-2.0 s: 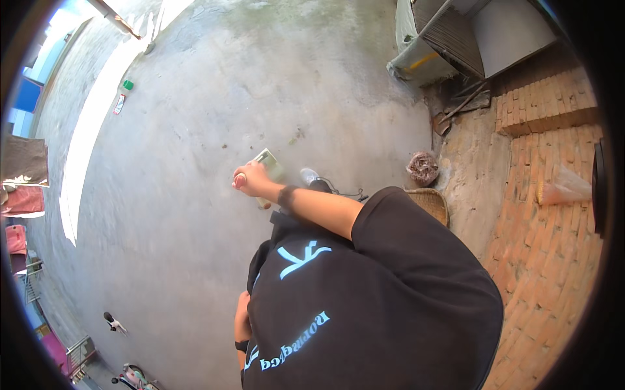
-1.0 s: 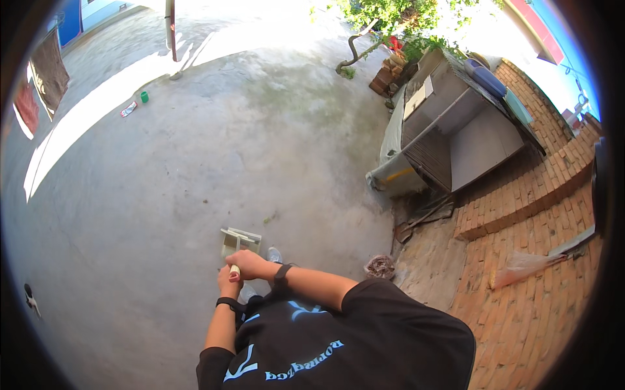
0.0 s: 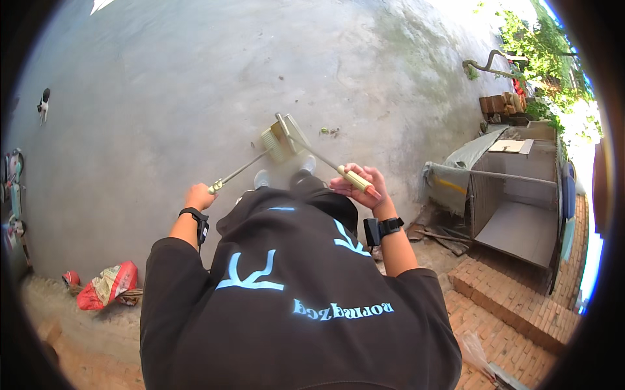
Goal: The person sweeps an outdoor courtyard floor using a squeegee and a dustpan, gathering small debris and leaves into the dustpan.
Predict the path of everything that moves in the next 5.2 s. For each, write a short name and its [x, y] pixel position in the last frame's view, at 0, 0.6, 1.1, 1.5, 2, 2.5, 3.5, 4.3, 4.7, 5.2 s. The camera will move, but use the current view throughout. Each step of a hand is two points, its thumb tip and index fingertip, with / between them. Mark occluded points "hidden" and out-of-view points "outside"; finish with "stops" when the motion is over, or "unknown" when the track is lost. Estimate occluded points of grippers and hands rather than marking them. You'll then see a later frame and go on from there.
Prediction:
long-handled pale green dustpan: [280, 140] [271, 139] [233, 137] [222, 153] [231, 175] [227, 174] [226, 176] [227, 172] [222, 173] [222, 174]
long-handled squeegee with pink tip: [314, 153] [365, 141] [364, 160] [340, 161] [354, 149] [327, 156] [328, 147] [342, 183] [317, 164] [324, 161]
left hand: [216, 194]/[208, 194] [206, 201]/[199, 205] [181, 219]/[175, 224] [178, 225]/[172, 230] [185, 223]/[179, 226] [193, 202]/[185, 204] [197, 207]/[190, 207] [184, 205]/[182, 206] stops
right hand: [366, 167]/[349, 168] [419, 162]/[413, 153] [366, 177]/[372, 181] [364, 205]/[362, 202] [367, 193]/[368, 193] [363, 202]/[360, 197] [384, 190]/[380, 186] [363, 218]/[365, 218] [353, 200]/[353, 199] [375, 195]/[368, 196]

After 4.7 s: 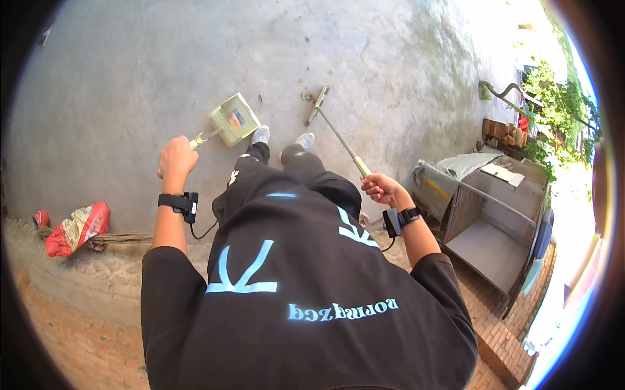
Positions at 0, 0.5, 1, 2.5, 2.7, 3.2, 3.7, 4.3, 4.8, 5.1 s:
long-handled pale green dustpan: [233, 120] [232, 122] [238, 122] [273, 116] stops
long-handled squeegee with pink tip: [338, 136] [347, 135] [337, 119] [274, 92] [275, 81] [261, 86] [247, 102] [262, 91] [272, 90] [305, 110]
left hand: [187, 151]/[185, 151] [186, 151]/[184, 150] [205, 162]/[193, 143] [295, 68]/[284, 79] [287, 59]/[278, 73] [266, 67]/[257, 79] [255, 84]/[251, 93] [266, 77]/[258, 89] [292, 86]/[285, 93] [325, 118]/[322, 111]
right hand: [365, 179]/[365, 179] [387, 181]/[381, 181] [374, 125]/[366, 131] unknown

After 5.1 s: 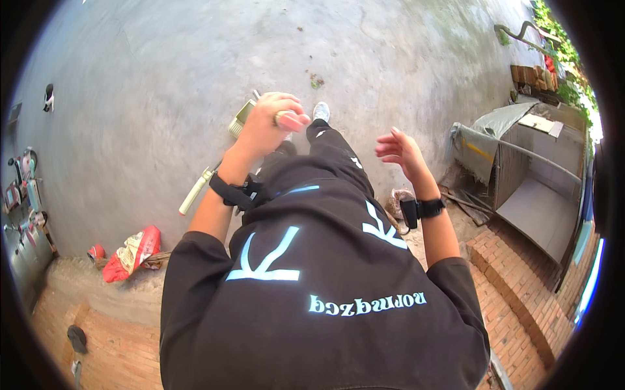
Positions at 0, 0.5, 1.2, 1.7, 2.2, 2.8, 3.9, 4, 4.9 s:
long-handled pale green dustpan: [241, 121] [241, 121] [244, 127] [231, 73] outside outside outside outside outside
long-handled squeegee with pink tip: [279, 116] [299, 121] [372, 108] [352, 105] [337, 48] [306, 61] [272, 44] [277, 35] [292, 43]
left hand: [302, 117]/[298, 111] [280, 161]/[274, 123] [200, 180]/[192, 181] [149, 166]/[142, 175] [123, 46]/[111, 52] outside outside stops
right hand: [392, 131]/[379, 144] [308, 117]/[306, 123] [399, 130]/[385, 130] [361, 127]/[358, 130] [311, 61]/[311, 65] [276, 92]/[274, 94] [263, 69]/[264, 71] [272, 64]/[269, 64] [274, 88]/[278, 88]

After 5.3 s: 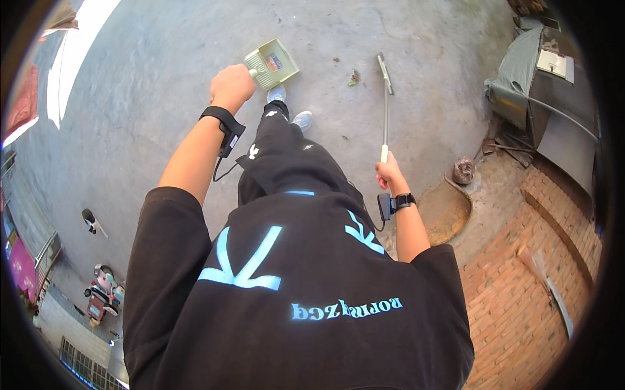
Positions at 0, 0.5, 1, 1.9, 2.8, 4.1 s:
long-handled pale green dustpan: [271, 64] [270, 66] [269, 65] [265, 64] [274, 62] [259, 47]
long-handled squeegee with pink tip: [386, 117] [381, 121] [344, 111] [364, 135] [365, 119] [406, 113]
right hand: [378, 167]/[382, 158] [390, 189]/[393, 171] [348, 162]/[350, 158] [382, 202]/[384, 180] [382, 174]/[386, 157] [434, 146]/[434, 151]

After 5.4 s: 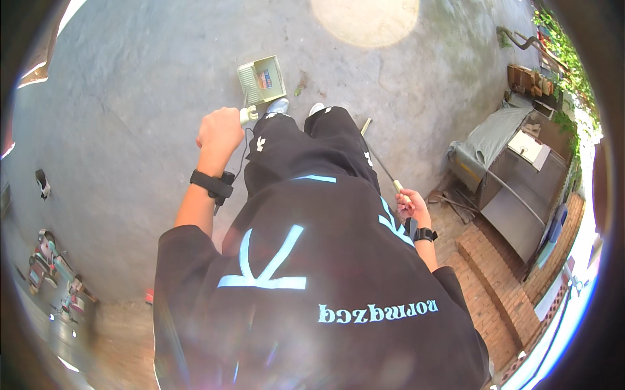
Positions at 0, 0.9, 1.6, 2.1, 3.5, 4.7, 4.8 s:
long-handled pale green dustpan: [261, 82] [279, 86] [284, 111] [282, 107] [278, 110] [247, 111] [246, 116]
long-handled squeegee with pink tip: [380, 163] [364, 175] [323, 201] [300, 212] [309, 205] [280, 197] [272, 187]
left hand: [229, 126]/[229, 125] [221, 122]/[214, 120] [220, 115]/[208, 109] [226, 128]/[217, 120] [224, 129]/[219, 123] [208, 111]/[209, 106] [207, 111]/[208, 107]
right hand: [401, 188]/[401, 194] [359, 223]/[358, 217] [299, 249]/[298, 250] [278, 259]/[276, 260] [281, 244]/[280, 244] [268, 231]/[267, 233] [264, 222]/[263, 223]

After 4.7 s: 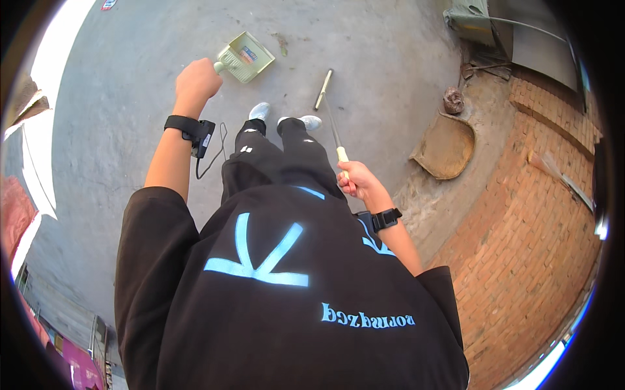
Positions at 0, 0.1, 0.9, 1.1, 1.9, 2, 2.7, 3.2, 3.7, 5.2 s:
long-handled squeegee with pink tip: [331, 120] [316, 112] [321, 90] [310, 83] [322, 65] [329, 67] [328, 64] [345, 49] [327, 63] [325, 50]
left hand: [209, 78]/[208, 77] [208, 78]/[208, 77] [185, 100]/[178, 98] [189, 96]/[182, 96] [192, 86]/[187, 84] [195, 83]/[189, 80] [223, 68]/[222, 68] [224, 63]/[224, 62] [228, 60]/[227, 61] [223, 72]/[223, 72]
right hand: [340, 161]/[341, 165] [331, 151]/[330, 155] [349, 121]/[344, 125] [327, 104]/[326, 109] [359, 100]/[351, 103] [371, 109]/[363, 111] [356, 130]/[359, 118] [394, 106]/[392, 101] [408, 108]/[402, 101] [391, 105]/[389, 101]

